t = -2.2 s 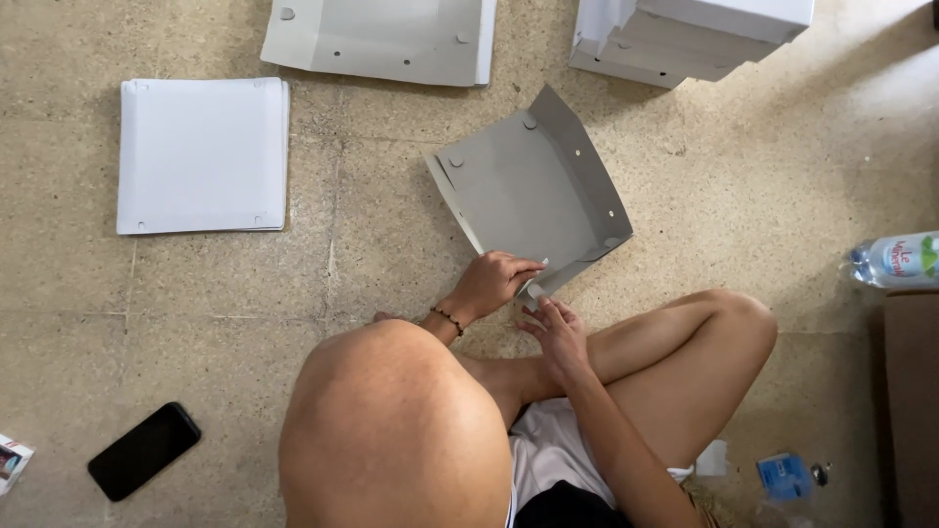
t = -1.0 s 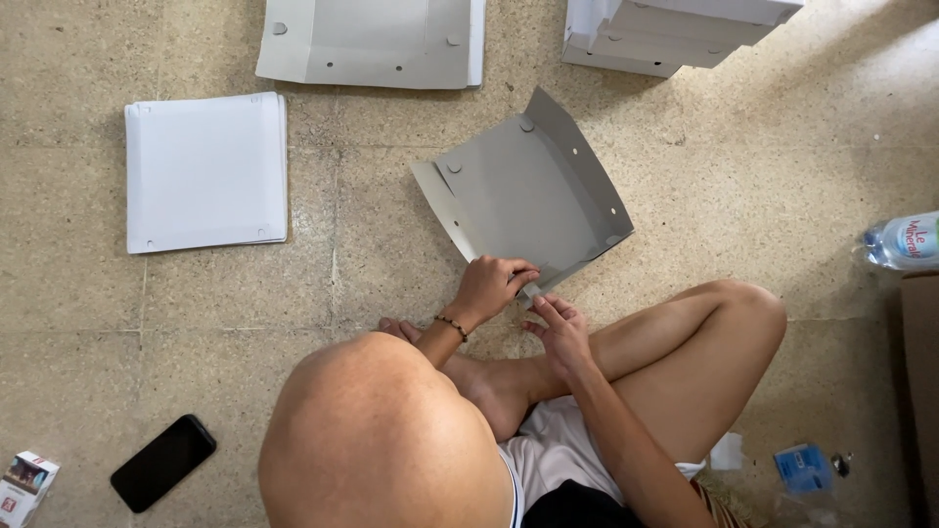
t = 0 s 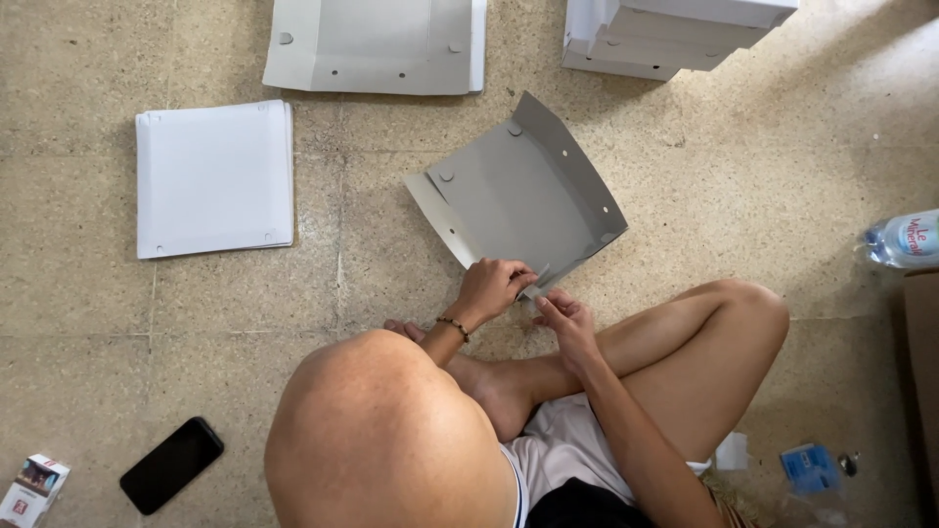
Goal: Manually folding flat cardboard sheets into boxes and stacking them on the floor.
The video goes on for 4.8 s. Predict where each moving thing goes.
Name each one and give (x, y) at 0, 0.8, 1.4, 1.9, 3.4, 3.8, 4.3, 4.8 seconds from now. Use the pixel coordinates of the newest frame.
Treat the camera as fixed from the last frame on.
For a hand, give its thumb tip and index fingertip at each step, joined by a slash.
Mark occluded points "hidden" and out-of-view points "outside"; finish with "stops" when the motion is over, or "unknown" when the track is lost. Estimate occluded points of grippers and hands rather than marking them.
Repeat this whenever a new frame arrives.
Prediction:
gray cardboard box: (518, 198) (513, 199) (511, 202) (513, 203) (514, 206) (508, 206) (477, 217) (452, 217)
left hand: (532, 277)/(531, 279) (531, 276)/(531, 278) (532, 274)/(533, 279) (532, 276)/(534, 281) (536, 279)/(534, 287) (539, 283)/(536, 295) (424, 281)/(430, 283) (467, 316)/(479, 283)
right hand: (540, 300)/(538, 303) (538, 295)/(538, 300) (538, 293)/(543, 302) (535, 296)/(542, 307) (535, 298)/(537, 308) (540, 299)/(531, 306) (589, 286)/(585, 288) (548, 284)/(564, 263)

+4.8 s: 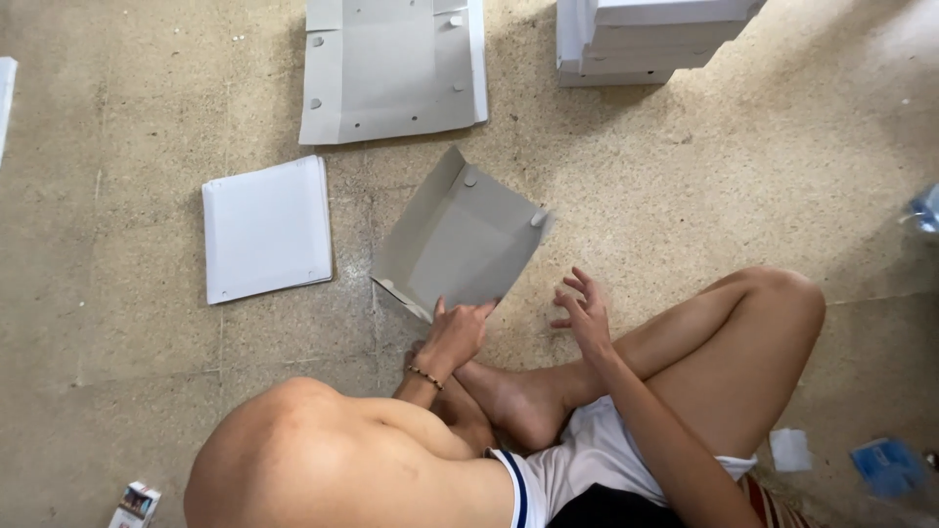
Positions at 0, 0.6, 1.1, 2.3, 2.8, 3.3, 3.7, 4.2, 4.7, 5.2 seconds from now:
gray cardboard box: (462, 239) (485, 256) (493, 255) (476, 261) (475, 262) (469, 259) (465, 245) (475, 256) (488, 259) (476, 258)
left hand: (486, 328)/(495, 297) (502, 345)/(495, 327) (500, 312)/(496, 298) (511, 330)/(520, 297) (515, 334)/(523, 294) (521, 332)/(514, 308) (474, 324)/(478, 316) (504, 323)/(526, 303) (515, 339)/(533, 335) (524, 311)/(510, 283)
right hand: (560, 290)/(577, 270) (550, 314)/(546, 297) (537, 316)/(536, 314) (518, 319)/(522, 325) (517, 320)/(521, 325) (529, 330)/(518, 318) (567, 302)/(589, 280) (568, 289)/(565, 289) (580, 280)/(572, 289) (530, 317)/(531, 305)

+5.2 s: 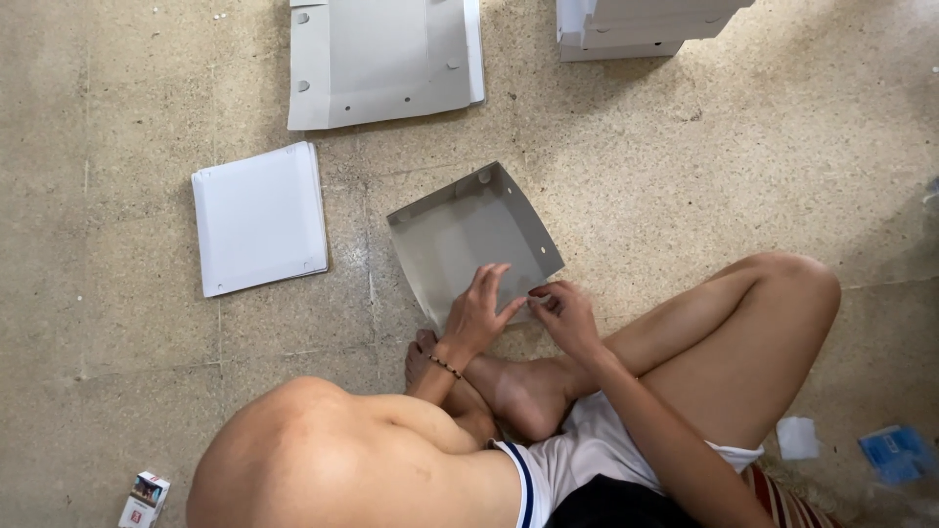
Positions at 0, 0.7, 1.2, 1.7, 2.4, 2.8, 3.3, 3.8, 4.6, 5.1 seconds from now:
gray cardboard box: (474, 245) (470, 246) (470, 247) (471, 248) (483, 257) (497, 253) (530, 231) (625, 154) stops
left hand: (525, 300)/(510, 271) (502, 295)/(537, 270) (509, 297)/(540, 275) (514, 300)/(542, 279) (540, 317)/(548, 292) (527, 316)/(533, 303) (471, 311)/(459, 287) (282, 361)/(264, 353) (175, 259)/(141, 277) (206, 258)/(170, 264)
right hand: (531, 304)/(532, 292) (543, 303)/(544, 304) (546, 297)/(548, 300) (547, 298)/(547, 300) (541, 300)/(545, 308) (526, 318)/(547, 279) (539, 307)/(539, 302) (530, 221)/(533, 193) (253, 176)/(262, 131) (263, 180)/(272, 135)

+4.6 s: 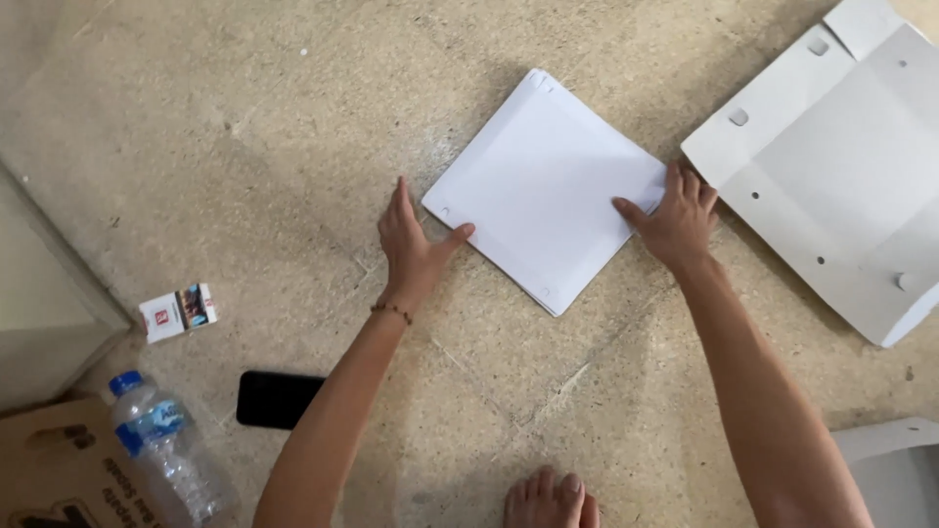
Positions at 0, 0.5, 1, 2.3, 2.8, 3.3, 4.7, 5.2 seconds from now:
white and gray cardboard lid sheet: (546, 191) (547, 196) (570, 211) outside (724, 501) (696, 507) (691, 477) (691, 473)
left hand: (475, 228)/(412, 188) (483, 230)/(441, 192) (474, 247)/(461, 244) outside outside outside outside outside
right hand: (616, 203)/(671, 165) (612, 211)/(669, 172) (748, 358)/(782, 326) outside outside outside outside outside

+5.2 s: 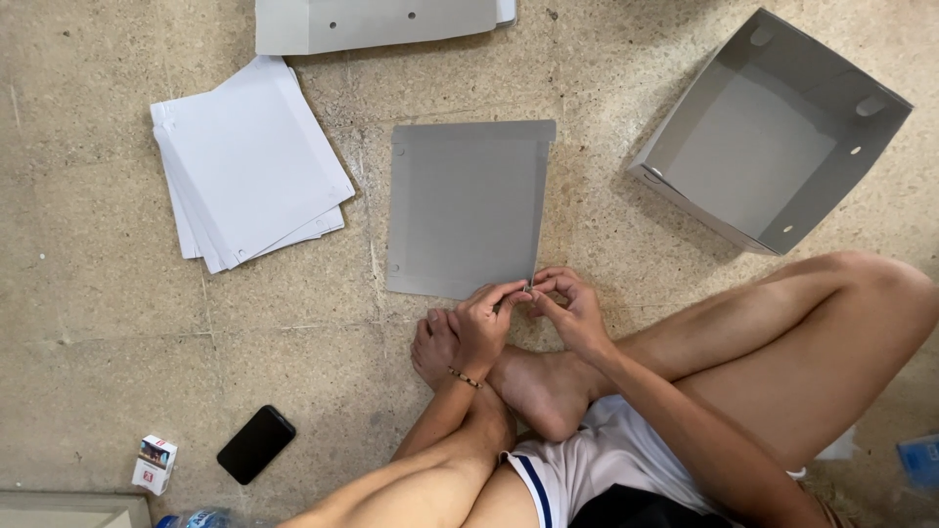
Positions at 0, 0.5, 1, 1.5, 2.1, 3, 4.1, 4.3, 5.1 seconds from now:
white and gray cardboard lid sheet: (469, 208) (460, 212) (462, 210) (477, 189) (477, 185) (504, 181) (508, 187) (505, 187) (478, 193)
left hand: (528, 289)/(528, 281) (538, 301)/(533, 275) (511, 294)/(516, 286) (471, 302)/(472, 294) (474, 302)/(469, 288) (513, 294)/(501, 282) (507, 291)/(524, 279) (504, 291)/(523, 281) (519, 292)/(523, 277)
right hand: (530, 294)/(530, 292) (541, 285)/(526, 288) (562, 278)/(552, 270) (596, 246)/(595, 230) (582, 247)/(591, 222) (537, 284)/(529, 280) (531, 291)/(533, 294) (530, 290)/(532, 294) (528, 292)/(522, 289)

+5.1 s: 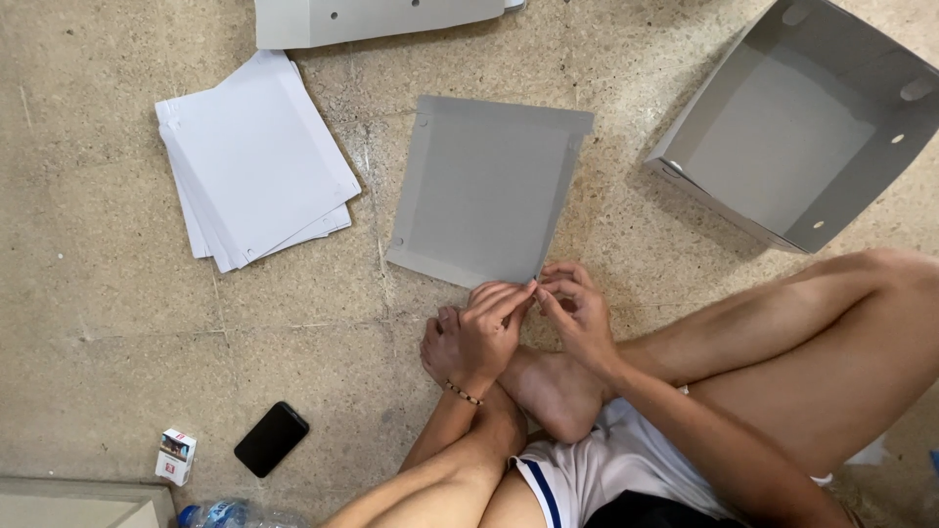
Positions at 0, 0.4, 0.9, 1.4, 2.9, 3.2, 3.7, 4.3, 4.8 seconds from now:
white and gray cardboard lid sheet: (487, 194) (484, 195) (477, 198) (472, 212) (467, 195) (465, 201) (467, 204) (471, 212) (494, 195)
left hand: (530, 295)/(533, 280) (520, 300)/(518, 283) (460, 308)/(462, 308) (534, 303)/(544, 271) (549, 260)/(552, 257) (551, 264)/(557, 259) (551, 264)/(558, 260) (567, 276)/(567, 263) (498, 303)/(508, 302)
right hand: (539, 295)/(532, 290) (537, 320)/(520, 294) (593, 253)/(595, 238) (579, 265)/(581, 273) (564, 266)/(555, 258) (566, 266)/(557, 260) (569, 268)/(557, 261) (572, 264)/(567, 270) (614, 235)/(629, 218)

